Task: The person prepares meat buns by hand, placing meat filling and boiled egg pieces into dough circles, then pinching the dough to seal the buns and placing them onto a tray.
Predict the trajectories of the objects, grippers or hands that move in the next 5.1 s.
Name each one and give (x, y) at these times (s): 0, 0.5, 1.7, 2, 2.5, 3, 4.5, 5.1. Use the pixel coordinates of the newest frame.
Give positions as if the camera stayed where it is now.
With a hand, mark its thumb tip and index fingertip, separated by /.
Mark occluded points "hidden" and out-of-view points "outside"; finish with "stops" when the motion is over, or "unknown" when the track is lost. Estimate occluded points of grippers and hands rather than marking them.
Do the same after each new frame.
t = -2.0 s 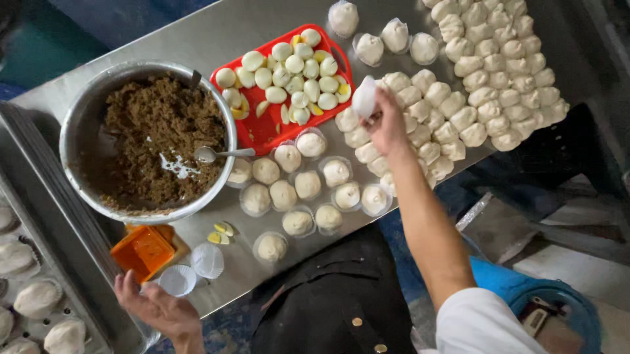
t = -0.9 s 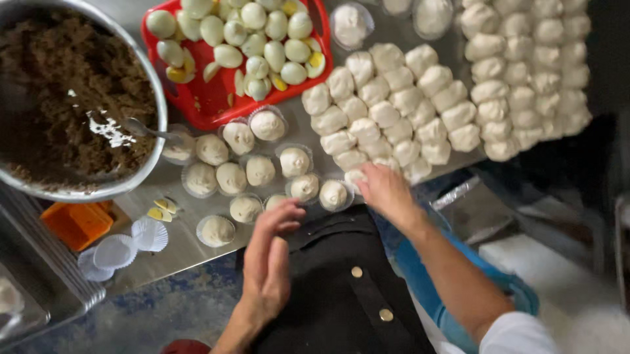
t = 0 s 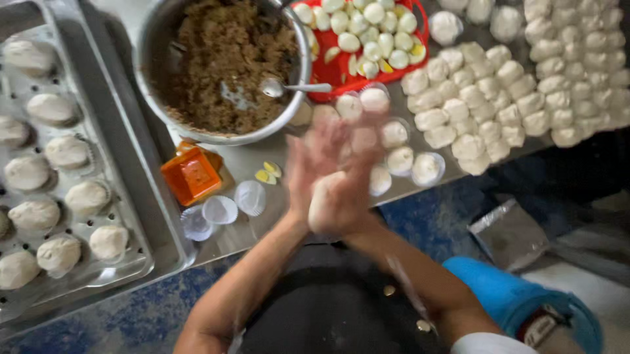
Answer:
white dough piece: (325, 202) (239, 214) (236, 185) (239, 186) (231, 137) (203, 146) (217, 135) (222, 139)
metal spoon: (295, 88) (295, 88) (260, 130) (260, 142) (251, 140) (265, 134) (243, 134) (248, 128)
left hand: (290, 138)/(329, 113) (218, 162)/(245, 135) (229, 184)/(241, 176) (235, 183)/(247, 178) (221, 141)/(233, 126) (194, 155)/(205, 140) (224, 133)/(217, 125) (220, 136)/(217, 126)
right hand: (339, 177)/(368, 128) (251, 200)/(233, 154) (289, 136)/(281, 132) (283, 142)/(274, 142) (284, 158)/(270, 143) (291, 133)/(281, 131) (278, 158)/(262, 135) (282, 160)/(266, 140)

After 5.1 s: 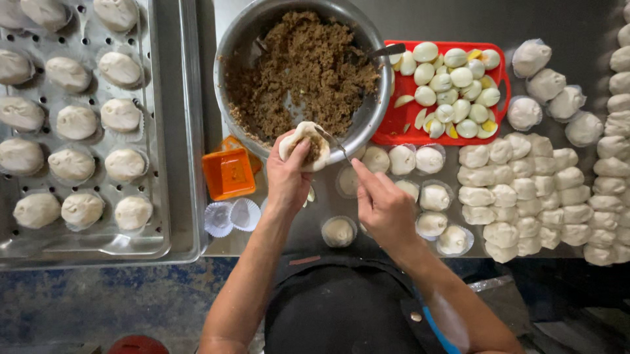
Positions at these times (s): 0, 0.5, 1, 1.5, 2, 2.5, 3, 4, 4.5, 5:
white dough piece: (307, 147) (249, 194) (267, 210) (284, 216) (282, 220) (299, 215) (306, 223) (322, 207) (327, 218) (288, 234)
metal spoon: (340, 148) (355, 128) stops
boiled egg wedge: (308, 197) (308, 197) (311, 193) (282, 215) (277, 225) (295, 221) (304, 219) (323, 216) hidden hidden
left hand: (303, 141)/(302, 128) (233, 191)/(244, 179) (254, 204)/(263, 192) (287, 213)/(289, 192) (274, 220)/(281, 193) (293, 219)/(300, 191) (313, 224)/(320, 202) (291, 207)/(316, 183) (306, 213)/(330, 194) (269, 252)/(294, 209)
right hand: (359, 189)/(352, 165) (341, 180)/(337, 169) (310, 197)/(313, 185) (299, 231)/(292, 218) (308, 219)/(304, 209) (319, 225)/(326, 204) (321, 232)/(325, 225) (334, 220)/(341, 198) (329, 224)/(331, 204) (314, 241)/(312, 229)

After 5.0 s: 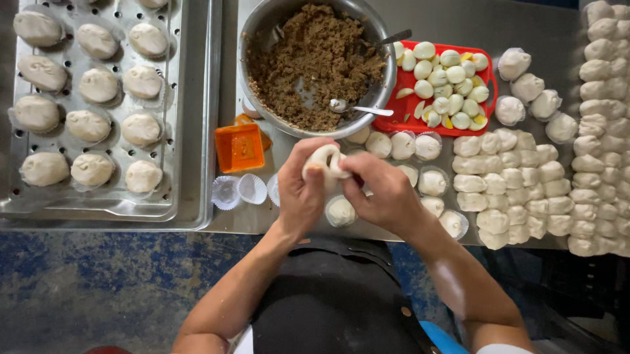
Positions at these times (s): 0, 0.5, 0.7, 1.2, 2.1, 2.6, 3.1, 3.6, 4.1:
white dough piece: (326, 163) (327, 170) (326, 170) (316, 170) (295, 192) (304, 215) (292, 188) (366, 175) (510, 150)
white paper liner: (275, 189) (275, 189) (275, 189) (275, 189) (275, 189) (275, 189) (295, 201) (354, 182) (498, 152)
left hand: (317, 165)/(331, 143) (302, 153)/(329, 144) (311, 156)/(332, 151) (313, 155)/(332, 139) (287, 163)/(324, 177) (280, 211)/(295, 204) (259, 209)/(282, 203) (295, 176)/(314, 171) (369, 181)/(380, 186)
right hand: (345, 177)/(347, 161) (347, 177)/(347, 163) (341, 173)/(344, 160) (338, 175)/(340, 162) (322, 211)/(315, 177) (312, 226)/(313, 200) (302, 202)/(304, 178) (355, 192)/(358, 169) (500, 153)/(504, 147)

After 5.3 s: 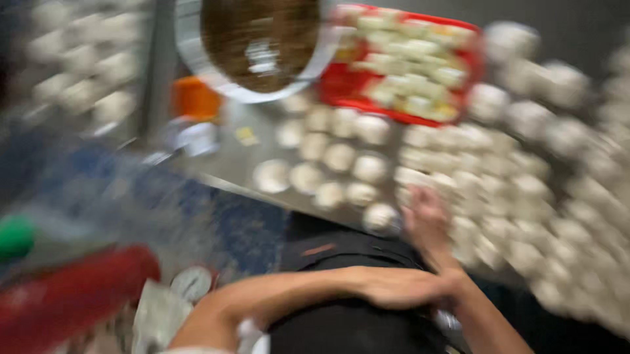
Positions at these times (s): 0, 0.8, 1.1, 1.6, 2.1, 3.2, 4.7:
white dough piece: (411, 197) (326, 198) (239, 184) (176, 127) (189, 126) (212, 114) (185, 88)
metal spoon: (280, 82) (280, 82) (280, 82) (280, 82) (281, 79) (271, 93) (231, 73)
left hand: (456, 284)/(454, 316) (317, 132)/(363, 124) (264, 109)/(326, 81) (200, 77)/(242, 61) (219, 121)/(234, 136) (233, 122)/(246, 120) (191, 93)/(208, 86)
right hand: (405, 212)/(410, 190) (348, 189)/(344, 174) (250, 142)/(274, 66) (219, 134)/(224, 111) (289, 88)/(297, 81) (288, 102)/(288, 98) (267, 96)/(269, 81)

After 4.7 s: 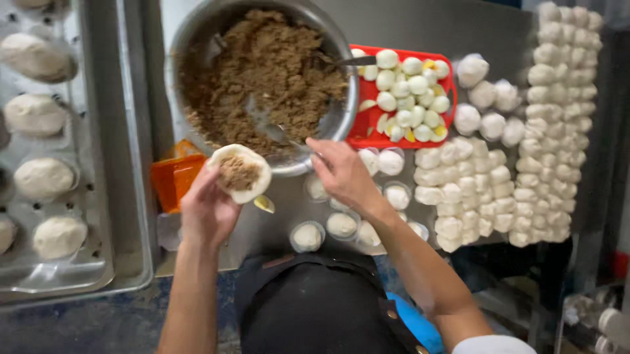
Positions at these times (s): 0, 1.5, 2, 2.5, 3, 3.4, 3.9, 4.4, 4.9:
white dough piece: (239, 173) (292, 213) (372, 295) (351, 267) (315, 280) (308, 298) (348, 305) (384, 260) (429, 236)
metal spoon: (293, 144) (334, 137) stops
boiled egg wedge: (264, 204) (300, 222) (384, 312) (357, 282) (318, 294) (315, 315) (357, 295) (397, 276) (438, 265)
left hand: (212, 167)/(225, 151) (307, 216)/(297, 187) (370, 291)/(358, 251) (361, 284)/(345, 248) (321, 305)/(319, 270) (314, 315)/(321, 285) (357, 308)/(362, 276) (379, 263)/(366, 217) (421, 248)/(428, 218)
right hand: (320, 155)/(315, 137) (320, 228)/(313, 213) (396, 299)/(398, 298) (381, 269)/(377, 249) (335, 267)/(332, 252) (331, 291)/(333, 280) (358, 307)/(364, 295) (399, 273)/(407, 265) (437, 250)/(443, 230)

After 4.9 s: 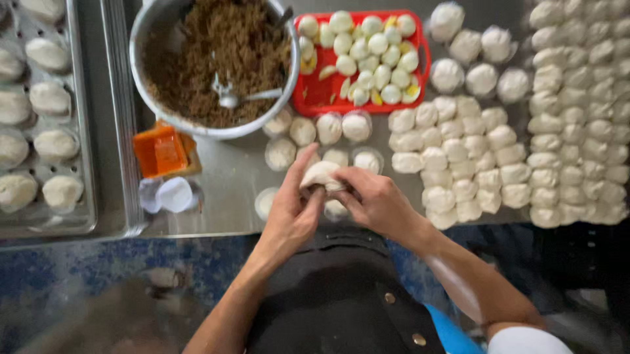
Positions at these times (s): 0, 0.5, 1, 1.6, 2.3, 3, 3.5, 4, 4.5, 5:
white dough piece: (323, 179) (332, 174) (318, 178) (324, 170) (346, 177) (253, 199) (191, 211) (205, 194) (417, 182) (414, 161)
boiled egg wedge: (301, 193) (329, 174) hidden hidden hidden hidden hidden hidden hidden hidden
white paper liner: (175, 195) (175, 195) (175, 195) (175, 195) (175, 195) (175, 195) (175, 195) (185, 199) (210, 190) (230, 186)
left hand: (316, 192)/(320, 161) (311, 170)/(328, 143) (315, 178)/(332, 155) (310, 163)/(328, 148) (332, 168)/(348, 162) (215, 174)/(215, 159) (160, 232)/(169, 220) (167, 195)/(190, 192) (183, 187)/(185, 181) (225, 180)/(221, 161)
right hand: (336, 195)/(335, 171) (347, 183)/(345, 167) (340, 186)/(341, 171) (345, 171)/(348, 161) (352, 192)/(356, 177) (257, 211)/(246, 184) (200, 219)/(178, 212) (209, 202)/(205, 180) (403, 186)/(424, 171) (404, 166)/(420, 154)

